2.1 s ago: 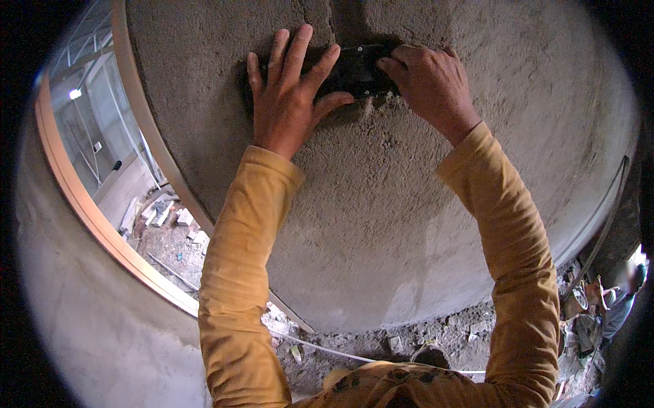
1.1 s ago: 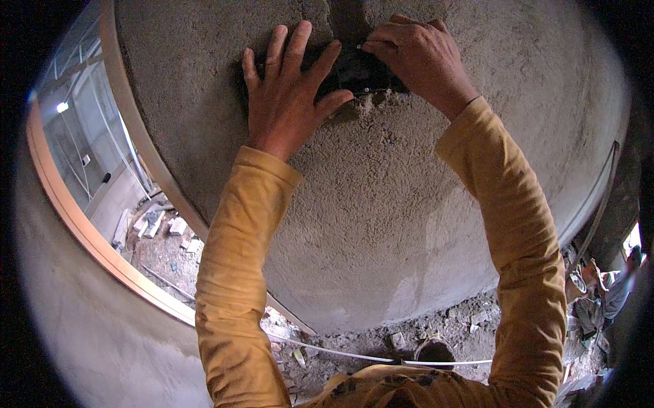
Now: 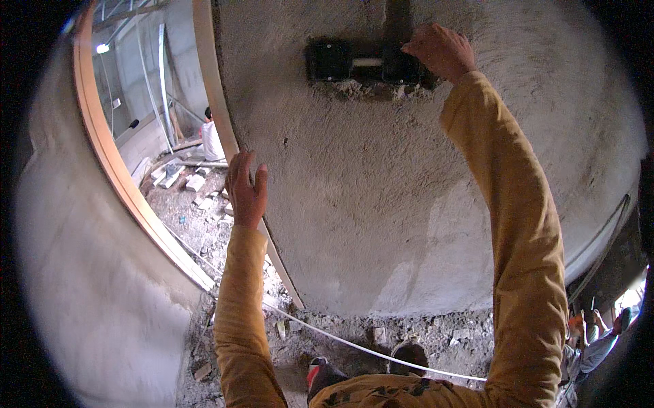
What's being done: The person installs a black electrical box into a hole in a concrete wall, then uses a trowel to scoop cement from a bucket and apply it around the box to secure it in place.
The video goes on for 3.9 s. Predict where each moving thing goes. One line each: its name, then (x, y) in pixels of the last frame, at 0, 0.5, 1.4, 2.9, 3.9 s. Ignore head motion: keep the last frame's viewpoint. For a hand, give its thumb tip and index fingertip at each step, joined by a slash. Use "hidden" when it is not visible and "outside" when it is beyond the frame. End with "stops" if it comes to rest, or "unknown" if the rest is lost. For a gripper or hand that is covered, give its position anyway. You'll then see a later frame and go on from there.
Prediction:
left hand: (263, 165)/(252, 151) (318, 73)/(314, 52) (319, 69)/(313, 44) (380, 63)/(371, 65) (372, 61)/(359, 68)
right hand: (407, 45)/(421, 42) (413, 47)/(425, 48) (417, 49)/(420, 47) (415, 58)/(416, 46) (412, 62)/(413, 48)

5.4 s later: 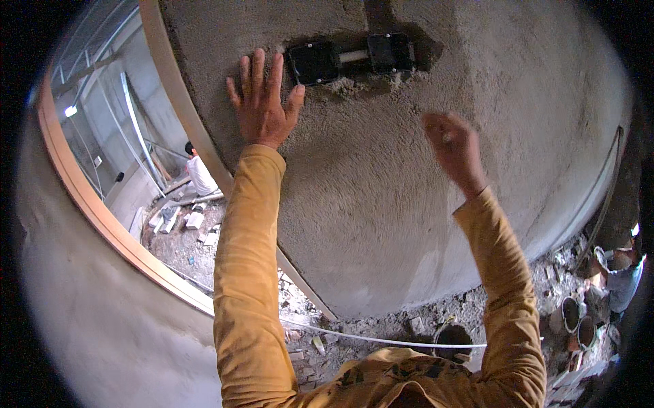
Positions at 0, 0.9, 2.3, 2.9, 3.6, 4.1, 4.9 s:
left hand: (302, 87)/(281, 55) (310, 85)/(294, 46) (307, 86)/(293, 47) (309, 86)/(292, 46) (320, 85)/(300, 46) (319, 82)/(301, 46) (292, 86)/(279, 50)
right hand: (427, 122)/(424, 115) (336, 70)/(343, 71) (337, 78)/(344, 79) (339, 73)/(345, 74) (420, 83)/(424, 86) (432, 86)/(437, 87) (387, 60)/(383, 57)

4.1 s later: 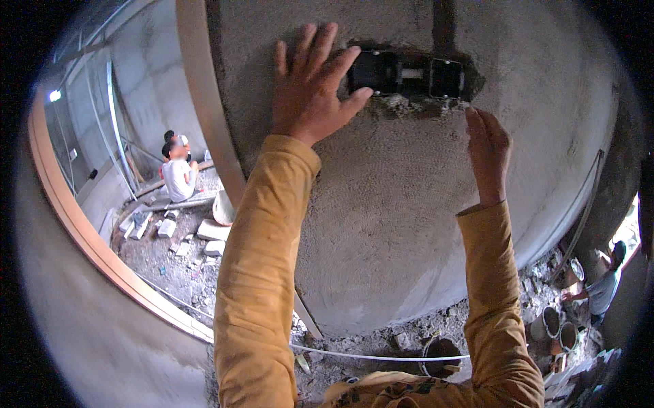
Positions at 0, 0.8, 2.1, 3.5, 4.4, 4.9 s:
steel trowel with wooden handle: hidden hidden hidden (432, 371) (429, 366) (448, 365)
left hand: (366, 91)/(356, 47) (333, 88)/(328, 47) (339, 89)/(326, 45) (405, 374)/(401, 367) (384, 363)/(380, 358) (392, 354)/(387, 350)
right hand: (468, 112)/(468, 114) (431, 81)/(424, 77) (424, 357)/(426, 356) (438, 373)/(440, 375) (435, 379)/(432, 381) (447, 389)/(444, 389)

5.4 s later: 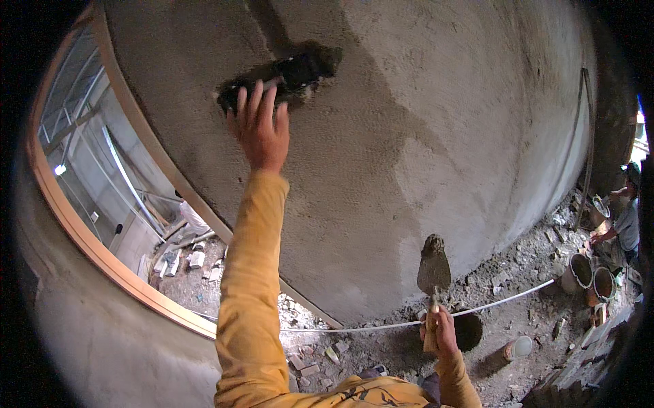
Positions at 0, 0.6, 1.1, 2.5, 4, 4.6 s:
steel trowel with wooden handle: (434, 275) (420, 248) (515, 170) (463, 354) (439, 299) (526, 209)
left hand: (287, 109)/(277, 91) (308, 78)/(295, 53) (311, 79)/(298, 53) (351, 234)/(346, 205) (281, 127)/(270, 105) (304, 82)/(293, 56)
right hand: (437, 311)/(429, 309) (412, 281)/(403, 279) (421, 183)/(459, 183) (463, 365)/(463, 369) (433, 331)/(431, 326) (446, 211)/(472, 207)

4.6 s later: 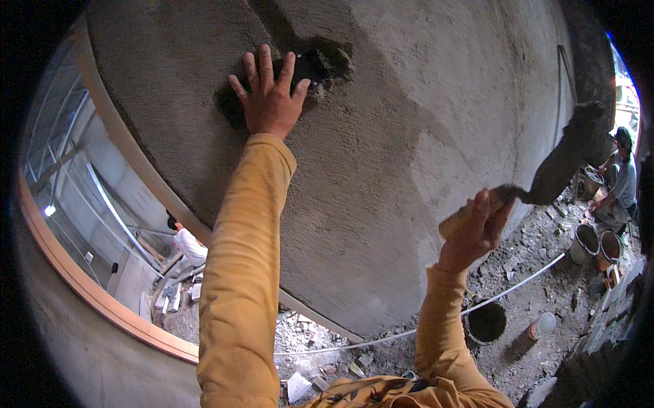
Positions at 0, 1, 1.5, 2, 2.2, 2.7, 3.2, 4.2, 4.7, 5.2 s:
steel trowel with wooden handle: (552, 178) (405, 160) (388, 77) (409, 36) (437, 14) (355, 145) (385, 105) (409, 60) (475, 193) (498, 329)
left hand: (307, 81)/(294, 53) (303, 80)/(294, 53) (293, 79)/(291, 56) (294, 82)/(289, 58) (294, 81)/(291, 58) (288, 83)/(293, 57) (289, 80)/(292, 58) (300, 87)/(291, 59) (283, 93)/(265, 64) (337, 222)/(319, 197)
right hand: (480, 195)/(500, 188) (438, 197)/(443, 185) (435, 73)/(431, 71) (465, 37)/(463, 35) (473, 47)/(464, 58) (408, 143)/(406, 134) (435, 112)/(433, 104) (442, 89)/(437, 104) (501, 221)/(506, 223) (506, 336)/(507, 340)

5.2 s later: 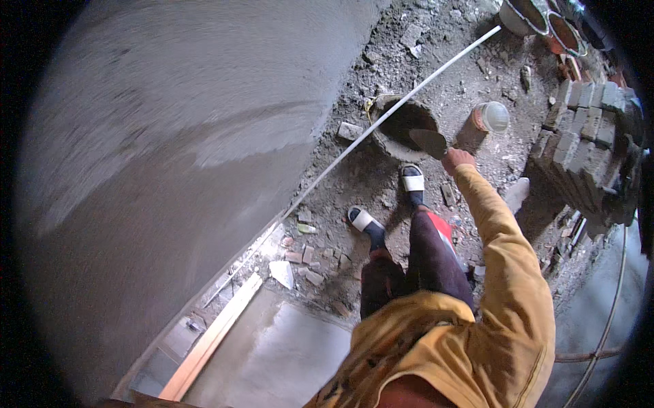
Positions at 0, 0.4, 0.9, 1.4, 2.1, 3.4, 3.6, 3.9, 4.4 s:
steel trowel with wooden handle: (431, 143) (417, 137) (399, 140) (414, 150) (94, 386) hidden hidden hidden hidden
left hand: (114, 339)/(93, 350) (323, 316)/(310, 308) (317, 294)/(310, 288) (304, 291)/(300, 286) unknown
right hand: (446, 154)/(449, 155) (427, 132)/(428, 135) (407, 154)/(413, 153) (430, 173)/(437, 171) unknown

